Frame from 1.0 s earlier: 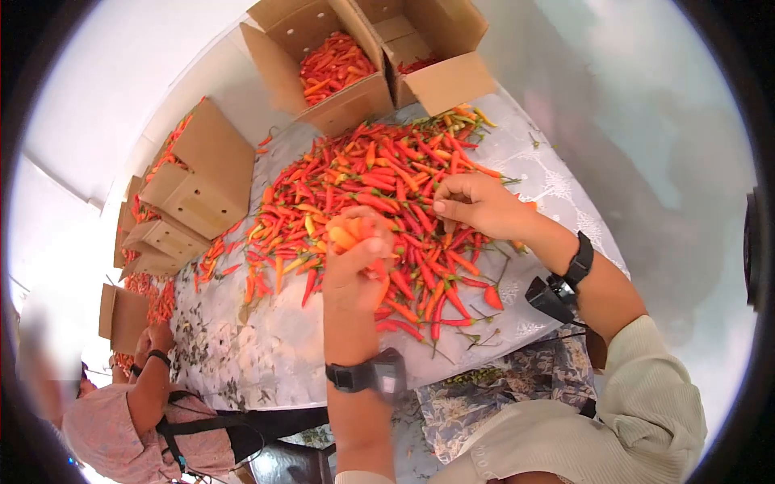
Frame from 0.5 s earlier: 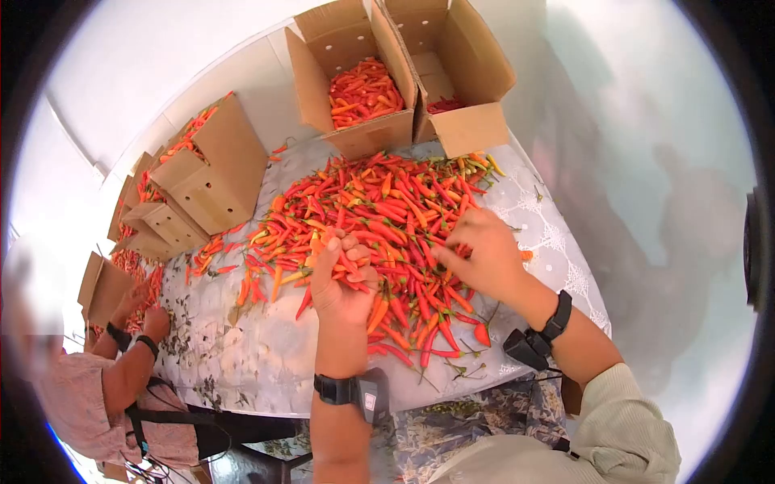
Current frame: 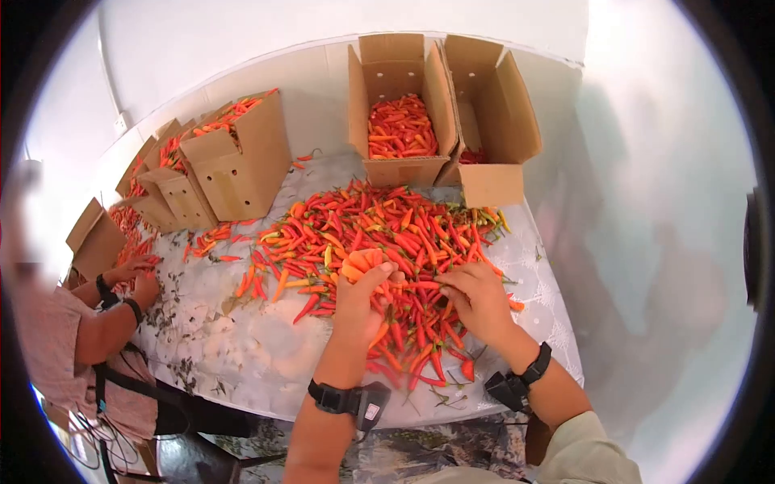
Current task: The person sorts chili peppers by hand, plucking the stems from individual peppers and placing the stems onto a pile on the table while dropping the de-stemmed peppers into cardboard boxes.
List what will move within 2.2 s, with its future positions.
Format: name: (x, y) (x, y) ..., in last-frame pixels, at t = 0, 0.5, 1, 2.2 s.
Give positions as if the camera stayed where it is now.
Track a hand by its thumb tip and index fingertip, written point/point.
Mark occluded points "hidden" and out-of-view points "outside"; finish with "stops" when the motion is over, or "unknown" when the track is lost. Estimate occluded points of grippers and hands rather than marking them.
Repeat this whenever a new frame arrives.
handful of orange-red chili peppers: (364, 265) (415, 290) (418, 293) (329, 264)
red chili pepper: (423, 284) (431, 296) (434, 303) hidden
left hand: (387, 266)/(380, 257) (438, 308)/(432, 296) (438, 312)/(433, 298) (321, 249)/(331, 242)

